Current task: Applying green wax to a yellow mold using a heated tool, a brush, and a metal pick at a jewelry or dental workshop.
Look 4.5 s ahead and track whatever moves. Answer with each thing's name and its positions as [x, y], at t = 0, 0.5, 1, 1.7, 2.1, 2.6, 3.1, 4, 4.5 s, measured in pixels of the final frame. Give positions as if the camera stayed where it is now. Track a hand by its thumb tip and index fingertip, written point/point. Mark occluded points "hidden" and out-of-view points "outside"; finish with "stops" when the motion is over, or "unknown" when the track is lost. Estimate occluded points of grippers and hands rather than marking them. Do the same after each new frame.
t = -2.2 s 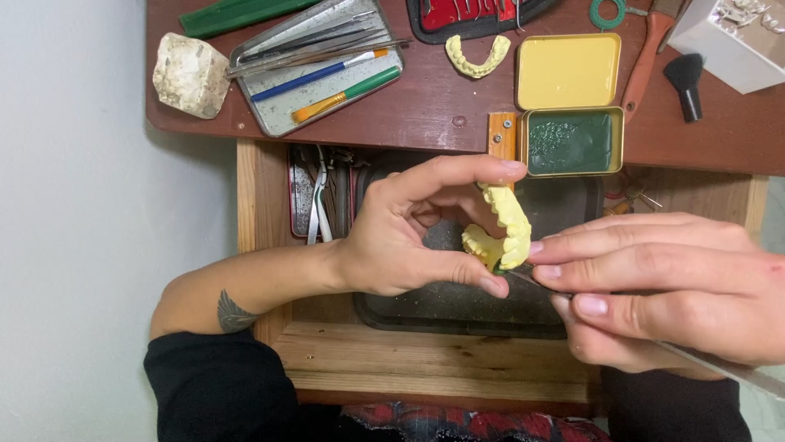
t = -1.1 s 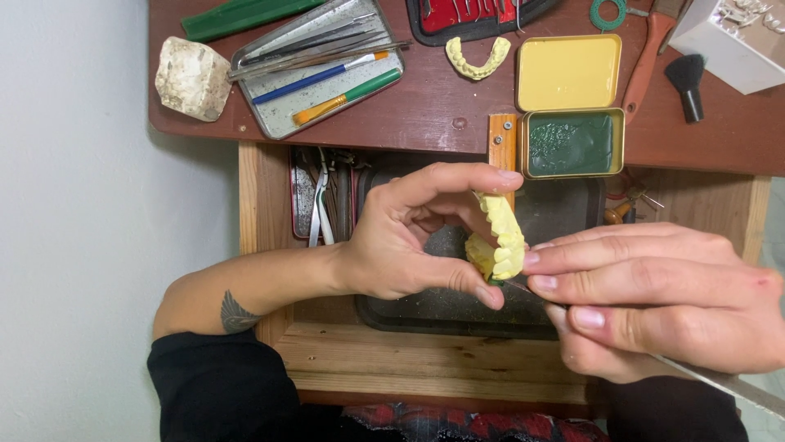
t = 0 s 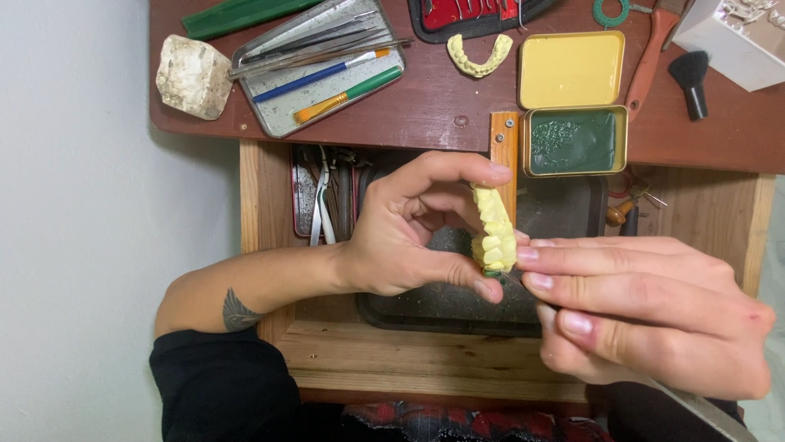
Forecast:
yellow dental mold with green wax tooth: [495, 233] [501, 235] [508, 235] [509, 239] [510, 238] [510, 239] [510, 239] [466, 244] [467, 245]
metal wax carving pick: [638, 372] [635, 373] [657, 356] [662, 352] [661, 352] [663, 354] [657, 360] [639, 360] [637, 355]
left hand: [491, 302]/[501, 179] [493, 307]/[512, 180] [494, 305]/[521, 173] [492, 310]/[522, 180] [491, 309]/[521, 180] [492, 311]/[522, 178] [492, 308]/[521, 181] [492, 285]/[440, 219] [493, 273]/[439, 221]
right hand: [528, 313]/[558, 316] [543, 343]/[556, 322] [555, 317]/[565, 308] [558, 319]/[578, 318] [550, 321]/[570, 310] [560, 325]/[575, 320] [549, 338]/[565, 318] [534, 315]/[569, 315] [531, 315]/[567, 313]

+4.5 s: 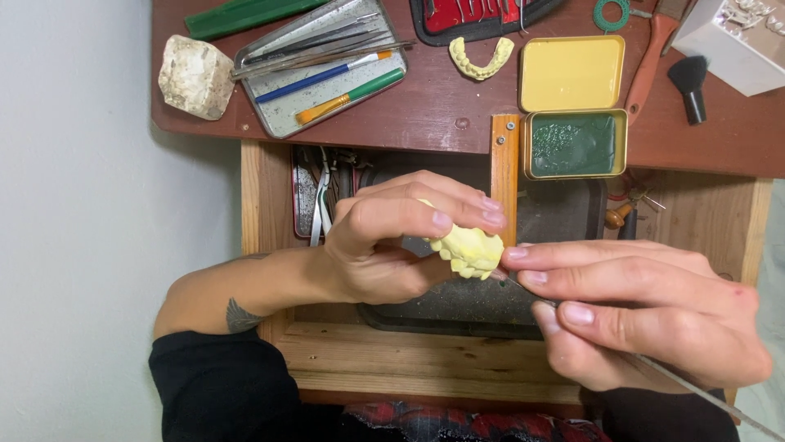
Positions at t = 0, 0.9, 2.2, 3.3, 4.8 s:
yellow dental mold with green wax tooth: [470, 247] [468, 242] [494, 243] [493, 243] [491, 254]
metal wax carving pick: [638, 356] [628, 367] [666, 358] [639, 381] [658, 375]
left hand: [494, 274]/[442, 222] [491, 266]/[441, 220] [512, 299]/[502, 190] [516, 291]/[504, 194] [512, 300]/[509, 211]
right hand: [532, 317]/[568, 314] [525, 333]/[542, 316] [560, 333]/[552, 290] [546, 348]/[543, 328] [554, 329]/[545, 295]

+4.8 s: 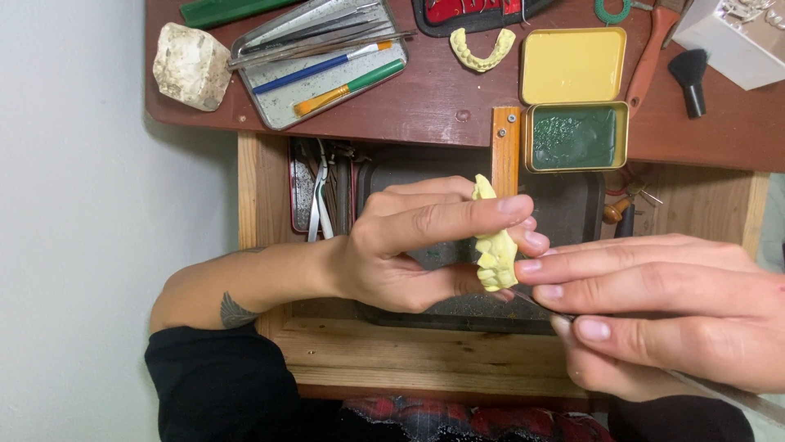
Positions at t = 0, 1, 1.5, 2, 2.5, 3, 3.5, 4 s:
yellow dental mold with green wax tooth: [495, 246] [502, 232] [499, 233] [494, 223] [489, 225] [486, 225] [482, 220] [501, 198]
metal wax carving pick: [662, 367] [663, 286] [664, 314] [650, 346] [640, 352] [637, 352] [645, 338] [653, 338]
left hand: [516, 293]/[516, 201] [520, 278]/[519, 187] [522, 277]/[519, 189] [503, 283]/[510, 175] [503, 287]/[505, 177] [500, 291]/[500, 181] [499, 287]/[496, 171] [504, 259]/[515, 146]
right hand: [557, 322]/[548, 288] [556, 275]/[597, 278] [560, 302]/[545, 275] [536, 305]/[565, 298] [540, 312]/[564, 304] [529, 302]/[564, 306] [541, 291]/[585, 303] [558, 292]/[585, 292]

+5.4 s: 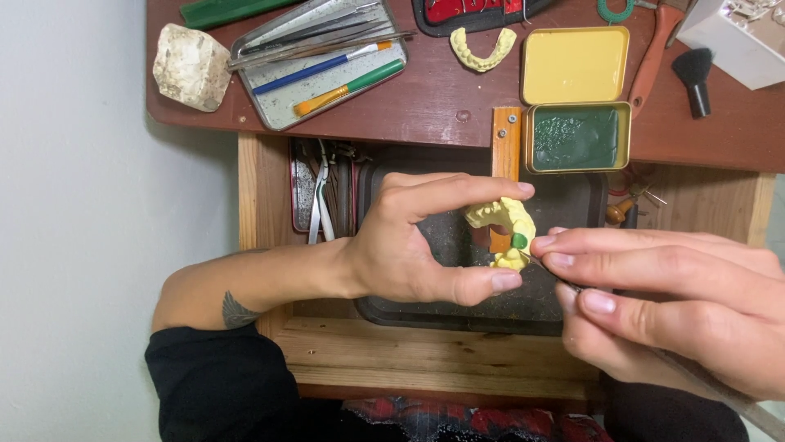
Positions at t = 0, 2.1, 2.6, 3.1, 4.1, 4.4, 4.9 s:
yellow dental mold with green wax tooth: [509, 226] [515, 235] [515, 236] [513, 241] stops
metal wax carving pick: [660, 350] hidden hidden [665, 361] [653, 375] stops
left hand: [516, 278]/[524, 190] [518, 284]/[531, 207] [518, 282]/[529, 206] [515, 294]/[530, 210] [513, 289]/[530, 208] stops

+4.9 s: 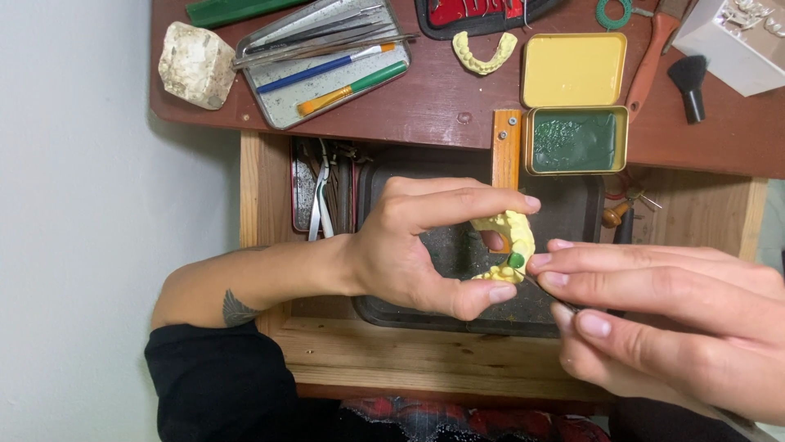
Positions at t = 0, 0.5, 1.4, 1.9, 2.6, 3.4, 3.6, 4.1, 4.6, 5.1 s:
yellow dental mold with green wax tooth: [515, 242] [509, 248] [493, 254] [493, 253] [475, 276] [477, 275] [476, 276] [476, 279] stops
metal wax carving pick: [653, 366] [666, 355] [652, 363] [660, 359] [655, 349] [647, 354] [649, 347] stops
left hand: [511, 283]/[531, 208] [491, 290]/[529, 211] [480, 276]/[515, 232] [483, 272]/[508, 230] [467, 230]/[488, 271] [475, 225]/[477, 276] [476, 229]/[471, 280] [483, 246]/[428, 264] [480, 250]/[433, 267] [478, 256]/[434, 272]
right hand: [559, 332]/[576, 306] [566, 304]/[559, 279] [553, 313]/[571, 314] [563, 305]/[572, 317] [549, 309]/[539, 290] [544, 324]/[561, 320] [543, 314]/[564, 313] [543, 310]/[567, 321] [543, 313]/[568, 322] [550, 313]/[580, 322]

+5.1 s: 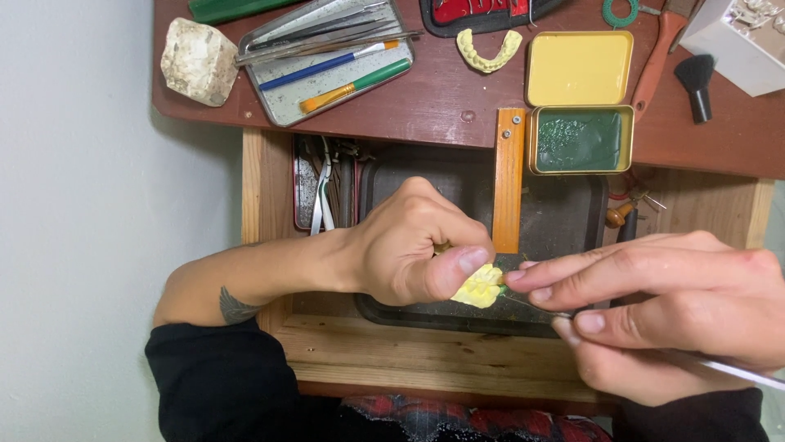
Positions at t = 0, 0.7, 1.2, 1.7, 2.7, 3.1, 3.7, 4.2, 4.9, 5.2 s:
yellow dental mold with green wax tooth: [478, 285] [501, 229] [516, 195] [535, 202] [525, 261] [518, 252] [519, 252] [518, 253] [519, 262] [518, 263]
metal wax carving pick: [656, 349] [655, 303] [657, 313] [661, 307] [672, 334] [647, 336] [647, 329] [645, 327] [643, 339] [643, 346]
left hand: [481, 256]/[436, 272] [513, 267]/[528, 183] [513, 247]/[504, 206] [504, 234]/[494, 222] [491, 256]/[525, 205] [492, 255]/[526, 202] [491, 254]/[525, 203] [491, 256]/[526, 205] [492, 264]/[524, 218] [494, 266]/[524, 220]
right hand: [554, 314]/[584, 324] [573, 285]/[608, 282] [565, 277]/[570, 266] [563, 288]/[594, 275] [583, 316]/[597, 321] [542, 308]/[560, 306] [541, 308]/[553, 297] [542, 307]/[554, 300] [536, 307]/[553, 309] [541, 312]/[554, 312]

